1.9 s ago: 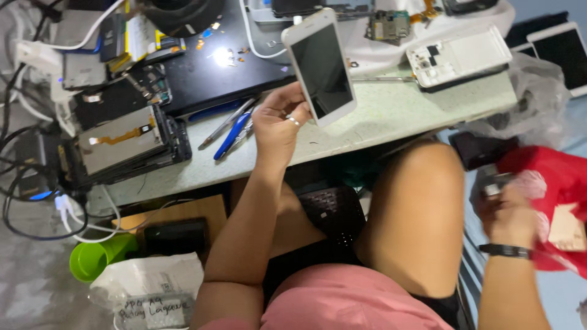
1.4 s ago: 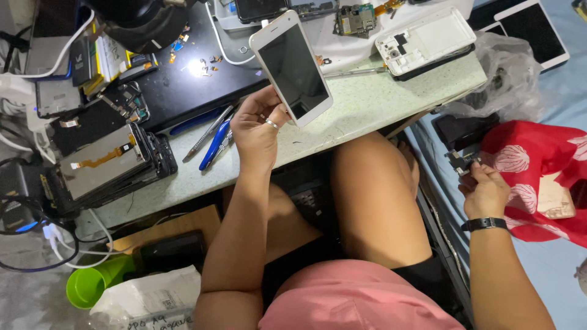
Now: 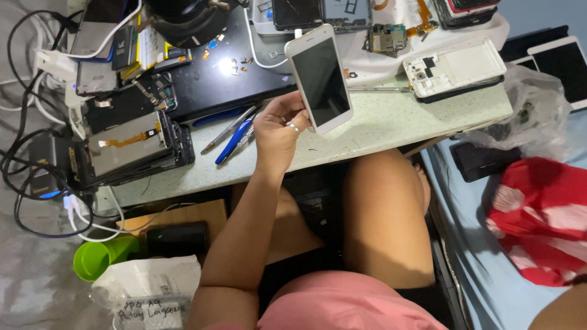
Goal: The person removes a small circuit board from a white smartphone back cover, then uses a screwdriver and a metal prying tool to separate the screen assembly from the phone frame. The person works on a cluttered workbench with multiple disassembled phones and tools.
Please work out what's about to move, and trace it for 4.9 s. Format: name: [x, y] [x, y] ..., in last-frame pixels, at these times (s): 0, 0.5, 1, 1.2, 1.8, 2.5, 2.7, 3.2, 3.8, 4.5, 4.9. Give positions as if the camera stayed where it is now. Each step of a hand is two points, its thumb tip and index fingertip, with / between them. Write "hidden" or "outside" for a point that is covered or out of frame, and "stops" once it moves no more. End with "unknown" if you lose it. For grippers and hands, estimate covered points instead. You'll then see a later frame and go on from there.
white smartphone: [319, 79] [318, 76] [319, 78] [322, 78] [321, 74] [315, 76] [316, 77] [322, 77] [331, 89] [349, 111] [352, 111]
small circuit board: [541, 225] [514, 211] [508, 211] [526, 215] [506, 208] hidden hidden hidden hidden hidden hidden
red patterned cloth: [541, 218] [555, 221] [555, 221] [561, 223] [568, 215] [544, 213] stops
left hand: [308, 112]/[305, 94] [308, 108]/[304, 91] [309, 110]/[306, 91] [310, 110]/[308, 93] [311, 106]/[307, 87] [306, 108]/[302, 91] [308, 110]/[303, 92] [312, 117]/[310, 94] [310, 122]/[316, 102] [231, 96]/[231, 94] [211, 139]/[213, 129]
right hand: outside/[571, 215] [536, 208]/[525, 195] [512, 206]/[513, 202] [525, 205]/[536, 198] [525, 202]/[527, 202] [502, 165]/[509, 165] [452, 95]/[467, 87] [317, 119]/[345, 48] [329, 115]/[360, 54] [363, 117]/[363, 111] [379, 113]/[373, 107]

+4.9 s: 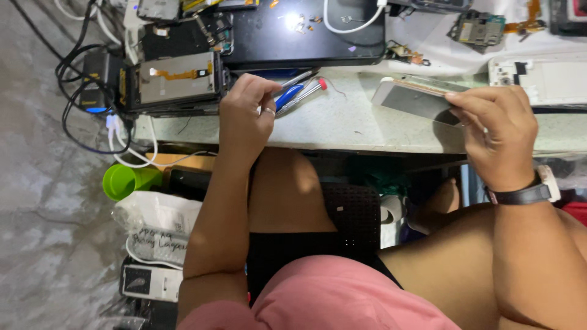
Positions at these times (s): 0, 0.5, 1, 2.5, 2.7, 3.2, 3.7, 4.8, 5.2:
white smartphone: [427, 101] [431, 99] [433, 100] [412, 103] [412, 101] [414, 98] [420, 95] [428, 96] [421, 94]
red-capped screwdriver: [302, 95] [307, 93] [313, 92] [324, 107] stops
metal craft knife with dark end: [293, 81] [293, 81] [293, 81] [293, 81] [293, 81] [290, 84] [315, 57] [363, 117] [375, 139]
left hand: [268, 94]/[274, 83] [293, 112]/[288, 98] [295, 105]/[288, 98] [291, 122]/[300, 103] [301, 112]/[303, 97] [271, 89]/[270, 90] [345, 77]/[347, 60] [399, 112]/[390, 99] [403, 121]/[392, 114]
right hand: [457, 110]/[455, 102] [459, 110]/[455, 97] [460, 111]/[453, 95] [449, 108]/[434, 95] [456, 108]/[436, 94] [447, 109]/[437, 95] [447, 105]/[435, 89] [445, 111]/[427, 91] [444, 116]/[426, 94]

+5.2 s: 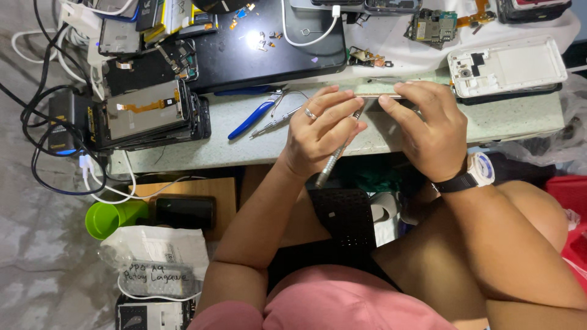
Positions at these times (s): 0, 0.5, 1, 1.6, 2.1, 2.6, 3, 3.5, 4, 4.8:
metal craft knife with dark end: [339, 148] [331, 107] [332, 131] [327, 101] [324, 80] [344, 148] [328, 123] [329, 55] [330, 49] [332, 49]
left hand: [365, 127]/[353, 122] [364, 103]/[355, 99] [365, 112]/[359, 108] [364, 96]/[346, 97] [364, 85]/[344, 84] [365, 117]/[353, 117] [363, 104]/[349, 105] [366, 76]/[344, 74] [364, 72]/[343, 72] [361, 68]/[340, 68]
right hand: [404, 116]/[382, 98] [404, 114]/[385, 98] [401, 115]/[385, 96] [390, 109]/[385, 92] [390, 106]/[385, 92] [391, 105]/[384, 91] [391, 106]/[383, 90] [390, 111]/[382, 95] [374, 116]/[379, 96] [374, 119]/[371, 99]

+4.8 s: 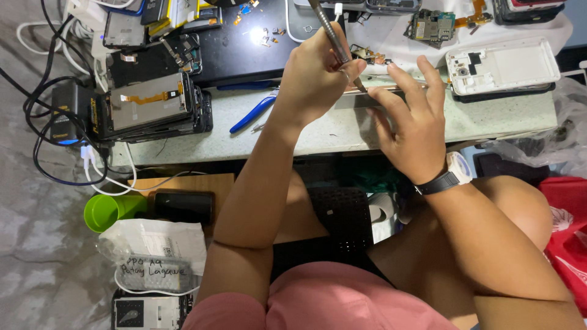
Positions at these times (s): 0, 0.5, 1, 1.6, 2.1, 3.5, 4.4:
metal craft knife with dark end: [335, 40] [335, 41] [342, 42] [336, 41] [330, 48] [325, 51] [331, 44]
left hand: [363, 60]/[343, 60] [365, 59]/[344, 61] [369, 58]/[346, 57] [369, 68]/[346, 61] [370, 75]/[345, 70] [364, 67]/[341, 68] [362, 60]/[343, 61]
right hand: [376, 112]/[373, 92] [378, 109]/[380, 92] [374, 111]/[381, 96] [357, 121]/[359, 111] [385, 89]/[396, 92] [371, 104]/[377, 94] [372, 104]/[379, 97]

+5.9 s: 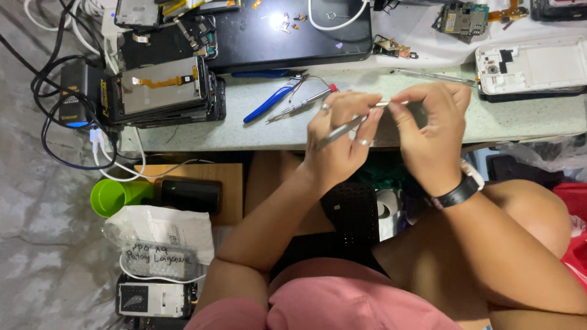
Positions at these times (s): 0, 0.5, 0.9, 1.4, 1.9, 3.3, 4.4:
white smartphone: [387, 105] [372, 109] [388, 96] [390, 92] [400, 79] [414, 76] [404, 75]
metal craft knife with dark end: [341, 131] [329, 142] [337, 124] [333, 121] [344, 102] [349, 42] [361, 18]
thin silver prying tool: [433, 76] [433, 76] [428, 73] [431, 71] [569, 24] [485, 21] [477, 46]
left hand: [377, 112]/[368, 105] [363, 119]/[350, 113] [370, 105]/[354, 97] [368, 104]/[350, 95] [376, 89]/[363, 80] [388, 53]/[372, 51] [389, 33]/[376, 41]
right hand: [392, 105]/[399, 106] [382, 110]/[384, 103] [440, 75]/[438, 73] [441, 71]/[442, 76] [577, 30]/[564, 29] [455, 35]/[457, 34] [440, 52]/[459, 41]

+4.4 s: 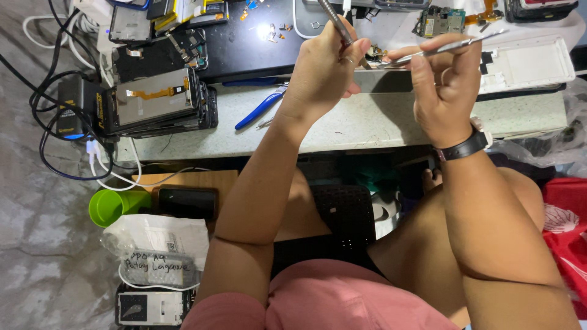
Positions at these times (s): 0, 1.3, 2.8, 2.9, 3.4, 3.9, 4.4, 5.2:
metal craft knife with dark end: [341, 27] [320, 79] [346, 30] [347, 28] [312, 71] [295, 88] [330, 121] [349, 134]
thin silver prying tool: [440, 50] [436, 58] [441, 59] [442, 58] [439, 50] [433, 39] [437, 43] [437, 45]
left hand: [369, 40]/[357, 48] [358, 76]/[351, 62] [373, 51]/[359, 48] [373, 48]/[360, 48] [348, 68]/[347, 61] [328, 76]/[319, 68] [362, 94]/[352, 89] [373, 95]/[359, 91]
right hand: [416, 56]/[433, 45] [409, 63]/[422, 57] [411, 64]/[424, 60] [412, 63]/[425, 59] [411, 56]/[424, 50] stops

